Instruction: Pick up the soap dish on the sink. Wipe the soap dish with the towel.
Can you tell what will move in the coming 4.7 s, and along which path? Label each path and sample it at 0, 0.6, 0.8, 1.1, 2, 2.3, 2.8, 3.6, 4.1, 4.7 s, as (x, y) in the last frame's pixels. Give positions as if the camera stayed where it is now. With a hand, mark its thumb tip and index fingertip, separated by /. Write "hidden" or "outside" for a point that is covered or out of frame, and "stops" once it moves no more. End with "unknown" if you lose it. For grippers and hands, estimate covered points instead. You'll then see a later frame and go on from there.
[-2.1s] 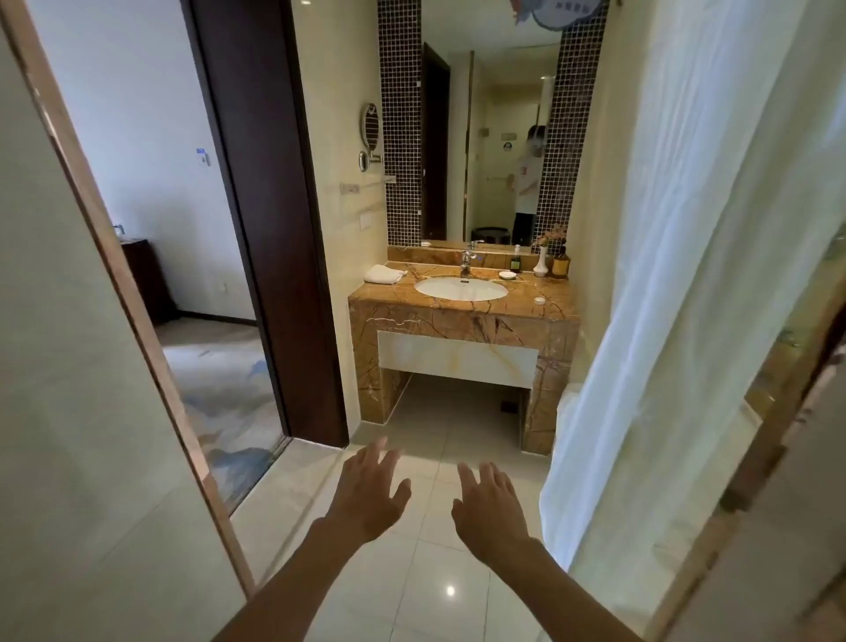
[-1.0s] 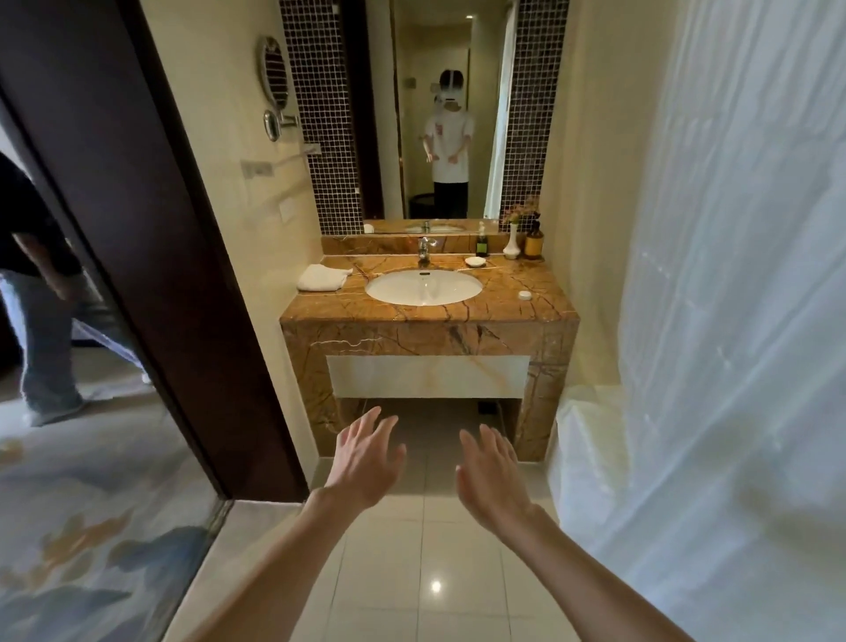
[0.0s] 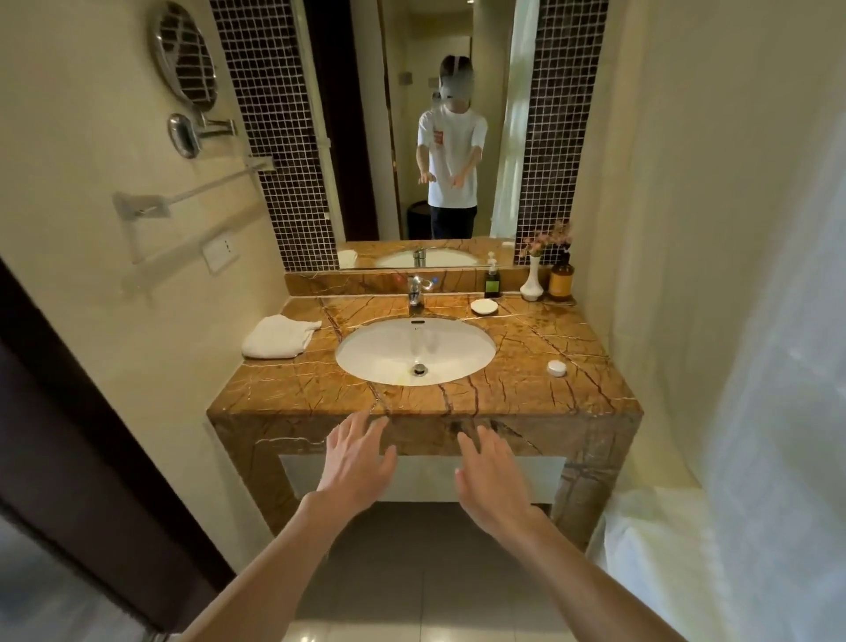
white shell-shaped soap dish: (484, 306) (484, 306) (484, 306) (484, 306) (484, 306) (484, 306) (483, 308) (443, 322) (419, 331) (353, 334)
left hand: (394, 442)/(386, 412) (423, 338)/(419, 324) (429, 321)/(424, 309) (437, 295)/(432, 284) (464, 300)/(463, 300) (470, 309)/(468, 312) (475, 314)/(479, 311) (442, 333)/(442, 329) (415, 339)/(418, 342) (347, 338)/(343, 340)
right hand: (458, 460)/(462, 425) (460, 357)/(461, 337) (463, 338)/(465, 320) (471, 312)/(472, 299) (490, 306)/(494, 300) (499, 299)/(496, 297) (493, 301)/(488, 305) (448, 310)/(449, 317) (429, 323)/(425, 324) (368, 327)/(363, 327)

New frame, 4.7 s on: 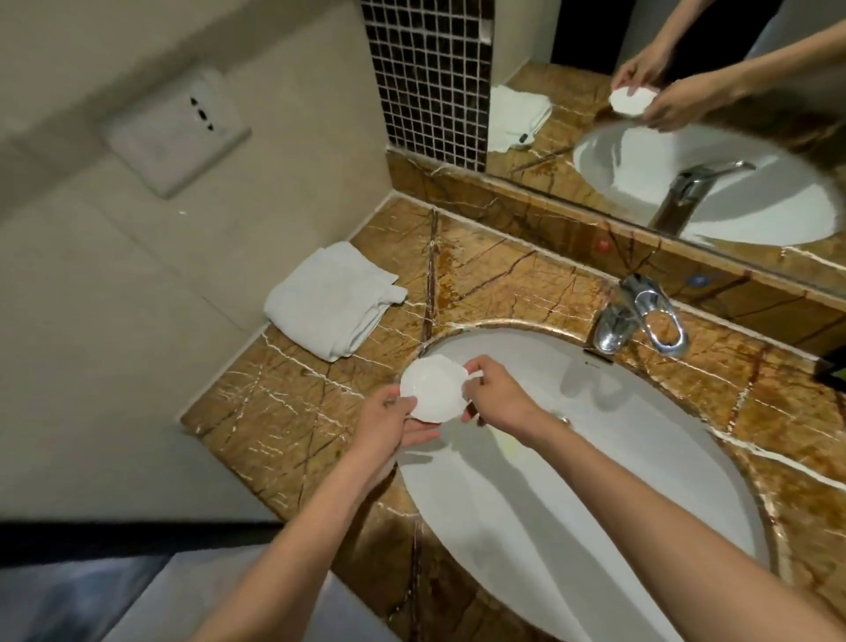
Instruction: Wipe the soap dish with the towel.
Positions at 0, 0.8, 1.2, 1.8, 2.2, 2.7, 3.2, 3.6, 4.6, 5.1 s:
white shell-shaped soap dish: (435, 388) (304, 342) (287, 331) (279, 316) (285, 325) (283, 322) (287, 327) (278, 323) (282, 335) (297, 333)
left hand: (416, 400)/(412, 389) (295, 357)/(292, 345) (273, 342)/(273, 328) (279, 327)/(280, 318) (304, 342)/(288, 329) (295, 338)/(283, 302) (296, 347)/(282, 300) (288, 342)/(279, 305) (286, 349)/(279, 315) (297, 342)/(292, 315)
right hand: (471, 386)/(461, 376) (346, 289)/(383, 270) (352, 309)/(376, 296) (308, 297)/(324, 276) (304, 317)/(312, 299) (302, 314)/(297, 296) (304, 328)/(301, 307) (311, 336)/(301, 320) (324, 332)/(314, 311) (328, 329)/(316, 309)

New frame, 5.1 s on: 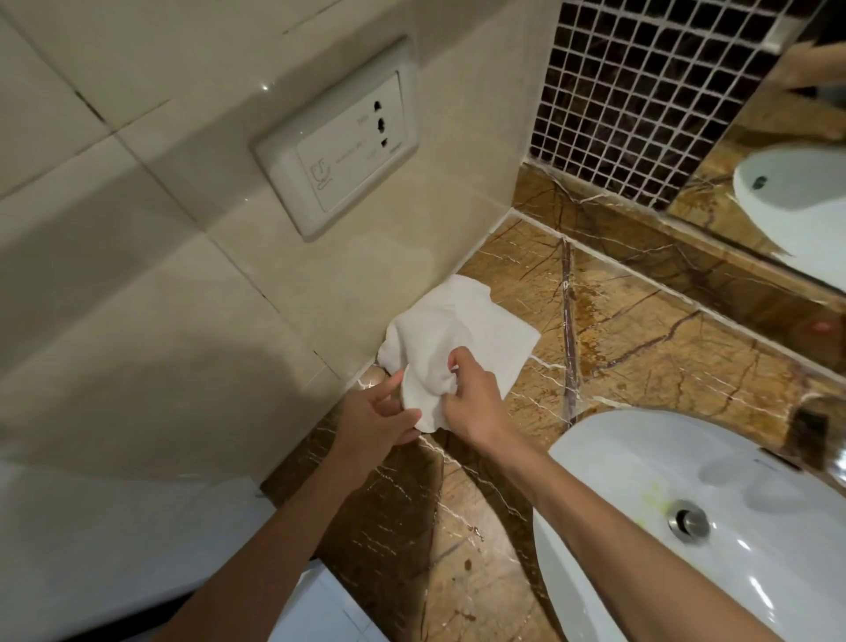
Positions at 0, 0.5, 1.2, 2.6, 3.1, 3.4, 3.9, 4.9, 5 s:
white shell-shaped soap dish: (419, 400) (425, 361) (448, 347) (423, 361) (428, 335) (438, 343) (487, 366) (612, 423) (659, 455)
white hand towel: (456, 342) (461, 337) (462, 339) (467, 337) (477, 340) (462, 346) (460, 348) (463, 340) (463, 340)
left hand: (421, 415)/(410, 373) (412, 376)/(406, 348) (444, 374)/(450, 350) (422, 347)/(422, 340) (430, 341)/(437, 342) (438, 361)/(439, 335) (448, 362)/(445, 343) (600, 453)/(617, 384) (636, 445)/(647, 397)
right hand: (458, 399)/(445, 373) (494, 330)/(509, 327) (479, 359)/(483, 353) (469, 355)/(459, 351) (455, 352)/(451, 349) (480, 325)/(474, 324) (473, 351)/(476, 339) (631, 445)/(609, 427) (684, 477)/(662, 452)

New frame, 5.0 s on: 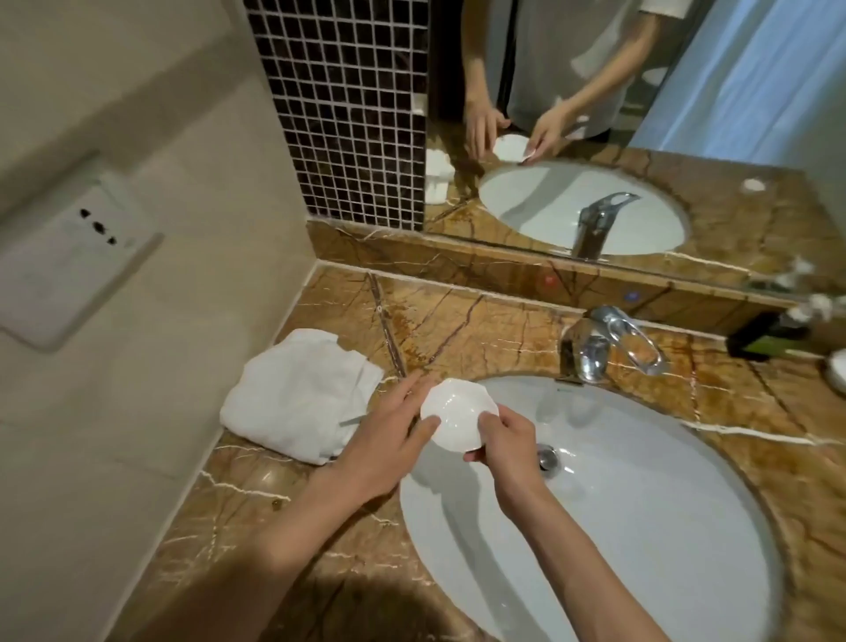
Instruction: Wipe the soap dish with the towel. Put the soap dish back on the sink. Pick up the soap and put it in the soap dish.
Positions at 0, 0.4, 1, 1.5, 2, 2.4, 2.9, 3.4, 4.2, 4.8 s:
white shell-shaped soap dish: (459, 414) (623, 455) (741, 443) (711, 380) (698, 375) stops
left hand: (437, 414)/(436, 374) (604, 429)/(609, 455) (723, 424)/(724, 434) (684, 379)/(701, 380) (668, 375)/(675, 374) (695, 365)/(681, 352) (788, 493)/(779, 438) outside outside outside
right hand: (485, 423)/(463, 412) (656, 455)/(630, 450) (782, 452)/(774, 452) (745, 388)/(738, 384) (734, 383)/(733, 383) (753, 383)/(747, 379) (810, 496)/(823, 446) outside outside outside

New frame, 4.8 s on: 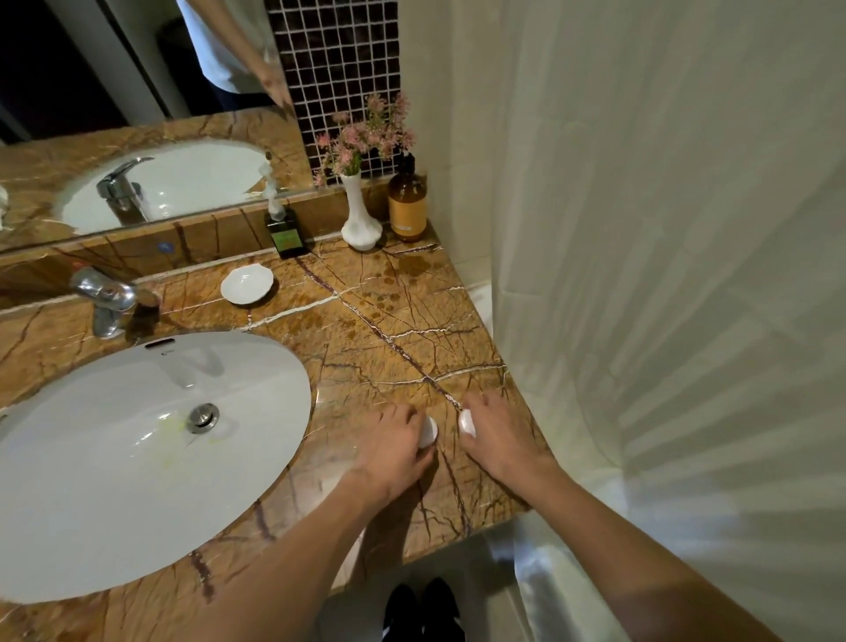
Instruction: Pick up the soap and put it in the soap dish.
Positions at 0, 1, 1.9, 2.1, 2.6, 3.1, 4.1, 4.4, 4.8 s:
small round white soap: (467, 422) (409, 398) (248, 308) (237, 288) (238, 285) hidden hidden hidden hidden
small round white soap: (427, 432) (368, 401) (203, 341) (197, 334) (209, 316) (252, 278) stops
left hand: (434, 448)/(425, 412) (377, 411)/(368, 383) (206, 346)/(200, 341) (199, 338)/(195, 329) (210, 320)/(206, 305) (254, 283)/(244, 261) (238, 281)/(226, 269) (240, 282)/(234, 271) (235, 300)/(236, 283)
right hand: (459, 431)/(462, 394) (398, 409)/(397, 374) (246, 314)/(247, 297) (235, 289)/(238, 276) (235, 289)/(239, 277) (270, 267)/(268, 264) (258, 278)/(267, 283) (258, 279)/(265, 279) (243, 294)/(243, 289)

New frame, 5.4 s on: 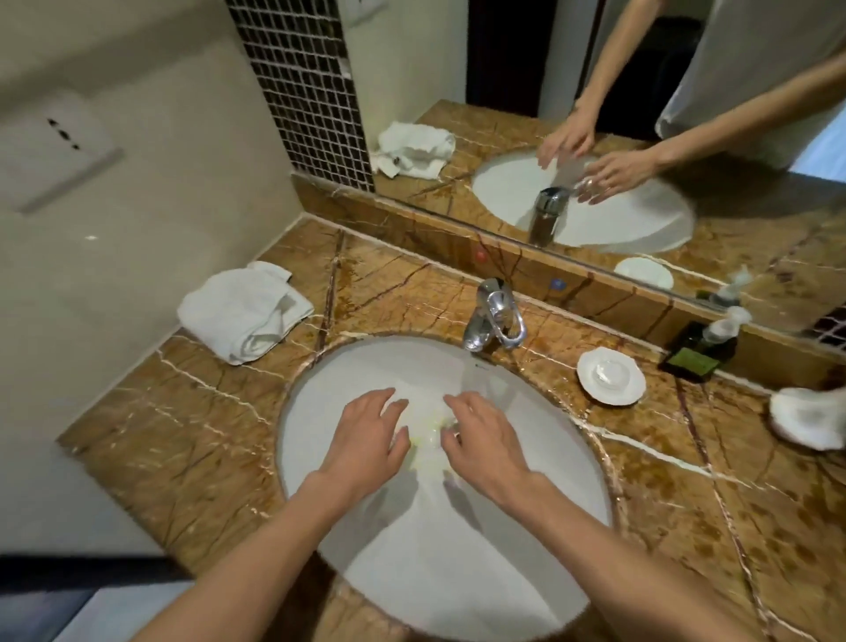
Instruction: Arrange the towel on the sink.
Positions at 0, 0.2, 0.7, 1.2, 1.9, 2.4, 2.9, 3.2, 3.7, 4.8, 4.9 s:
white hand towel: (243, 312) (243, 312) (243, 312) (263, 315) (273, 329) (273, 342) (279, 347) (281, 337) (274, 341) (259, 334) (257, 332)
left hand: (402, 431)/(400, 403) (323, 432)/(321, 403) (196, 403)/(204, 372) (203, 345)/(200, 314) (232, 339)/(228, 313) (217, 291)/(231, 259) (222, 293)/(219, 286) (219, 295)/(203, 265) (223, 325)/(237, 295) (224, 362)/(227, 318) (227, 363)/(229, 321)
right hand: (444, 422)/(445, 392) (369, 431)/(373, 392) (258, 406)/(269, 374) (244, 324)/(273, 290) (241, 311)/(238, 299) (251, 309)/(236, 289) (266, 292)/(287, 272) (287, 301)/(280, 280) (243, 317)/(269, 298) (252, 340)/(236, 319) (246, 343)/(236, 319)

